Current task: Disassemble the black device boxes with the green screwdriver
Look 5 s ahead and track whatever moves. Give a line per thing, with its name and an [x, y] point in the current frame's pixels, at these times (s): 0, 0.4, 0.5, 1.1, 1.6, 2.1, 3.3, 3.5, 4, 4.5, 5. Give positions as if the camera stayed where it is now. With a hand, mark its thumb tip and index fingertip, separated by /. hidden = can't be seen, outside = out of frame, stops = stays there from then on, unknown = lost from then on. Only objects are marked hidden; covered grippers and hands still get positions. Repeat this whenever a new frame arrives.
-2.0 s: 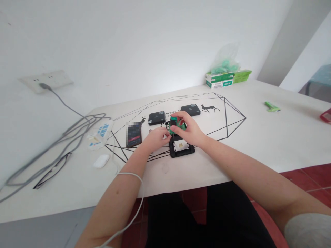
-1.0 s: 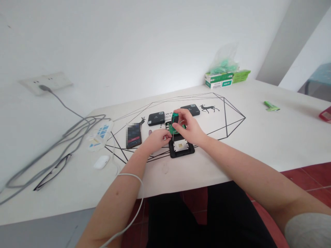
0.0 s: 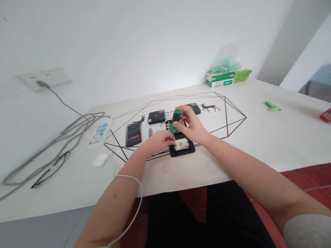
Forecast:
green and black screwdriver: [176, 122] [173, 127] [173, 128] [172, 130] [173, 130] stops
left hand: [174, 143]/[173, 144] [173, 148]/[176, 150] [172, 148]/[176, 150] [173, 149]/[177, 151] [174, 150]/[177, 151] [174, 150]/[176, 151] [175, 151]/[178, 136] stops
right hand: [174, 124]/[175, 111] [174, 129]/[169, 115] [174, 129]/[169, 116] [173, 131]/[168, 119] [170, 134]/[169, 120] [173, 129]/[172, 120] [174, 127]/[173, 120] [174, 126]/[174, 120] [174, 126]/[175, 119] [173, 127]/[175, 119] [174, 124]/[175, 119]

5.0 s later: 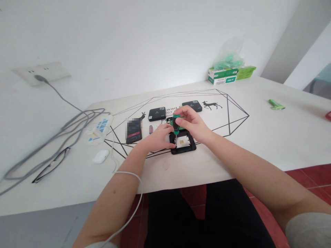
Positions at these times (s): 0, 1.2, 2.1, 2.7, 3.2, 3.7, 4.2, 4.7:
green and black screwdriver: [176, 128] [175, 128] [175, 130] [176, 127] [181, 114] [186, 110] stops
left hand: [175, 147]/[177, 135] [158, 125]/[159, 124] [163, 125]/[164, 128] [161, 125]/[164, 125] [163, 125]/[163, 127] [169, 127]/[170, 129] [169, 128]/[171, 130] [177, 131]/[178, 135]
right hand: [176, 120]/[177, 116] [174, 122]/[174, 116] [172, 125]/[172, 118] [174, 122]/[175, 112] [179, 113]/[186, 106] [188, 104]/[195, 98] [186, 105]/[194, 99] [187, 105]/[190, 95]

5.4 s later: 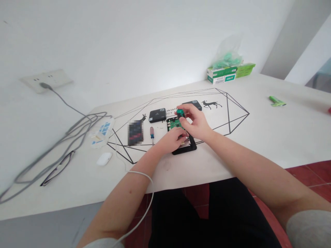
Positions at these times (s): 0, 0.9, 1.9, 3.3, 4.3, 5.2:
green and black screwdriver: [182, 120] [185, 120] [183, 120] [188, 118] [184, 119] [188, 114]
left hand: [185, 137]/[187, 139] [182, 132]/[184, 135] [177, 132]/[178, 136] [178, 133]/[178, 138] [176, 132]/[176, 136] [182, 149]/[180, 144]
right hand: [180, 119]/[177, 110] [178, 120]/[180, 114] [180, 117]/[181, 113] [177, 116]/[184, 111] [183, 111]/[179, 111] [182, 113]/[184, 112]

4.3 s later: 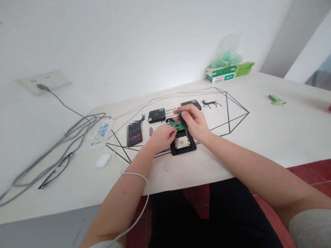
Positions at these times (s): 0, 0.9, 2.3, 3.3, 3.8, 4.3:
green and black screwdriver: [183, 120] [186, 115] [194, 110] [200, 119] stops
black device cover with label: [183, 144] [184, 143] [183, 143] [169, 123] [178, 113] [179, 124]
black device box with green circuit board: [177, 125] [177, 125] [177, 125] [177, 125] [176, 127] [179, 135]
left hand: [175, 132]/[176, 136] [182, 150]/[179, 144] [181, 149]/[178, 144] [169, 123]/[168, 123] [171, 134]/[171, 132] [170, 137]/[170, 140]
right hand: [182, 112]/[178, 112] [181, 113]/[183, 112] [189, 103]/[190, 101] [169, 136]/[167, 115] [179, 128]/[178, 108] [184, 136]/[176, 122]

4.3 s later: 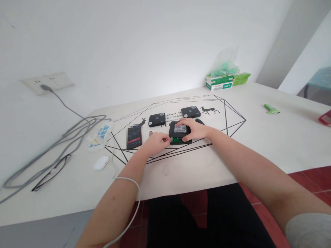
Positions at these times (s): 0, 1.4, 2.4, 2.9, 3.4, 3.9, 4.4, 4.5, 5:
black device cover with label: [179, 129] [174, 130] [174, 132] [174, 132] [178, 132] [180, 134] stops
black device box with green circuit board: [179, 139] [173, 136] [174, 135] [174, 136] [178, 136] [180, 139] stops
left hand: [170, 141]/[170, 144] [173, 131]/[171, 124] [173, 134]/[171, 127] [173, 131]/[171, 126] [167, 125]/[167, 128] [160, 131]/[161, 131] [162, 129]/[163, 131] [163, 128]/[165, 130] [169, 128]/[170, 131]
right hand: [184, 141]/[176, 127] [179, 142]/[169, 123] [178, 131]/[176, 130] [178, 131]/[177, 131] [178, 120]/[179, 125] [182, 123]/[183, 125] [179, 128]/[180, 127] stops

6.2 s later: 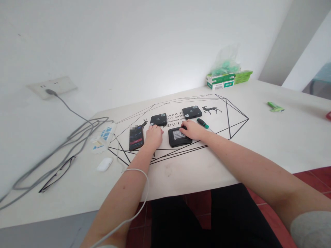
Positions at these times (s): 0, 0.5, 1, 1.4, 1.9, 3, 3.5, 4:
left hand: [161, 131]/[162, 133] [172, 137]/[174, 141] [163, 132]/[168, 132] [158, 133]/[160, 133] [160, 131]/[160, 133] [174, 130]/[173, 133] [169, 131]/[170, 131] [171, 133]/[171, 131]
right hand: [180, 128]/[182, 128] [180, 129]/[182, 128] [180, 129]/[182, 128] [180, 129]/[181, 127] [180, 129]/[182, 128] [175, 132]/[176, 133] [184, 127]/[182, 129] [187, 129]/[185, 131]

